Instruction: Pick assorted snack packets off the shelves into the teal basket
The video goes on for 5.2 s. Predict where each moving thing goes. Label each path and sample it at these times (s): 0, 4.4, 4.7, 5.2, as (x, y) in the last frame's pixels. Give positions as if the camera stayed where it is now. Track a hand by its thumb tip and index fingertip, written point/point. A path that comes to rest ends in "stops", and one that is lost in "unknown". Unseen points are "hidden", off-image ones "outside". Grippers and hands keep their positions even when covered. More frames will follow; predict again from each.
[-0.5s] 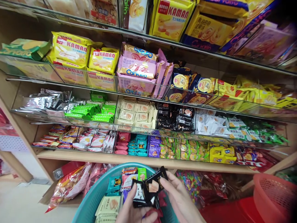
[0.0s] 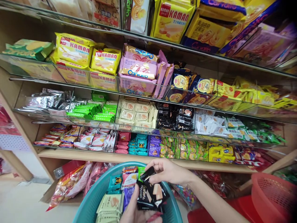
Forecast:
stack of black snack packets: (148, 198) (144, 189) (140, 190) (138, 190)
black snack packet: (149, 177) (158, 163) (154, 177) (151, 179)
left hand: (138, 182)/(160, 194) (139, 184)/(145, 181) (135, 182)/(143, 181) (133, 181)/(140, 179)
right hand: (150, 184)/(145, 172) (158, 159)/(156, 148) (156, 181)/(150, 157) (155, 176)/(148, 154)

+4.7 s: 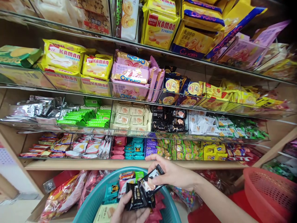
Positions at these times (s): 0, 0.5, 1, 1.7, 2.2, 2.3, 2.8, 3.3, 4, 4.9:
stack of black snack packets: (137, 197) (136, 197) (135, 198) (136, 198) (137, 200) (137, 200) (135, 201) (135, 200) (132, 202) outside
black snack packet: (151, 183) (148, 184) (148, 183) (147, 186) (146, 188) (146, 188) (140, 183) (141, 187) (132, 197) outside
left hand: (132, 189)/(141, 187) (130, 189)/(138, 185) (134, 190)/(143, 190) (131, 191)/(140, 188) (132, 194)/(139, 188) (126, 188)/(134, 183) (133, 195)/(137, 187) (132, 194)/(140, 191) (128, 194)/(138, 191) outside
right hand: (153, 186)/(146, 162) (151, 182)/(145, 158) (151, 173)/(146, 158) (144, 174)/(140, 158) (138, 180)/(135, 164) (137, 182)/(134, 163) (137, 203)/(136, 163) (144, 202)/(134, 166) (138, 216)/(125, 177) outside/(92, 216)

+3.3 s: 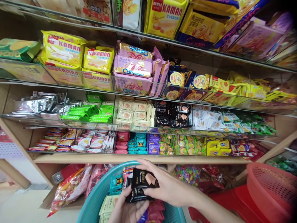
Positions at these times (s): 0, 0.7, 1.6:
stack of black snack packets: (139, 192) (136, 193) outside
black snack packet: (145, 180) (136, 189) outside
left hand: (136, 186)/(143, 183) (132, 186)/(142, 183) (97, 220)/(107, 214)
right hand: (148, 194)/(137, 160) (142, 206)/(129, 170) outside/(98, 206)

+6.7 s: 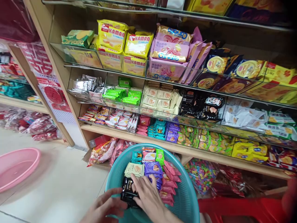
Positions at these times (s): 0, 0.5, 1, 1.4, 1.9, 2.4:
stack of black snack packets: (129, 190) (132, 189) (133, 187) (134, 184) stops
black snack packet: (130, 186) (133, 186) (134, 182) (135, 180) stops
left hand: (121, 193)/(123, 190) (132, 194)/(130, 165) (133, 187)/(135, 168) (128, 188)/(134, 168) (128, 194)/(134, 167) (123, 195)/(132, 165)
right hand: (136, 198)/(131, 174) (136, 193)/(136, 170) (137, 189)/(139, 167) (138, 187)/(139, 166) (136, 194)/(138, 167) (138, 192)/(139, 167)

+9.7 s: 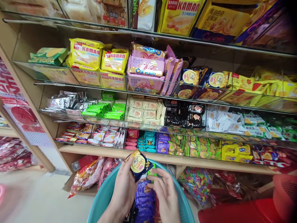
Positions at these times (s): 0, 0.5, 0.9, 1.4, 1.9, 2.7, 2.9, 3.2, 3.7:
dark blue butter cookie packet: (139, 164) (145, 173) (151, 181) (151, 187) (152, 192) (152, 217) outside outside outside
left hand: (134, 157)/(135, 152) (136, 166)/(139, 162) (141, 176)/(140, 179) (140, 181)/(139, 187) (139, 188)/(138, 194) (154, 217)/(153, 206) outside/(155, 217) outside/(158, 217) outside
right hand: (156, 180)/(155, 170) (156, 179)/(154, 185) (162, 179)/(161, 187) (163, 183)/(161, 190) (165, 195)/(162, 196) (160, 199)/(157, 203) (162, 206)/(158, 208) (164, 211)/(162, 216) (179, 212)/(174, 206)

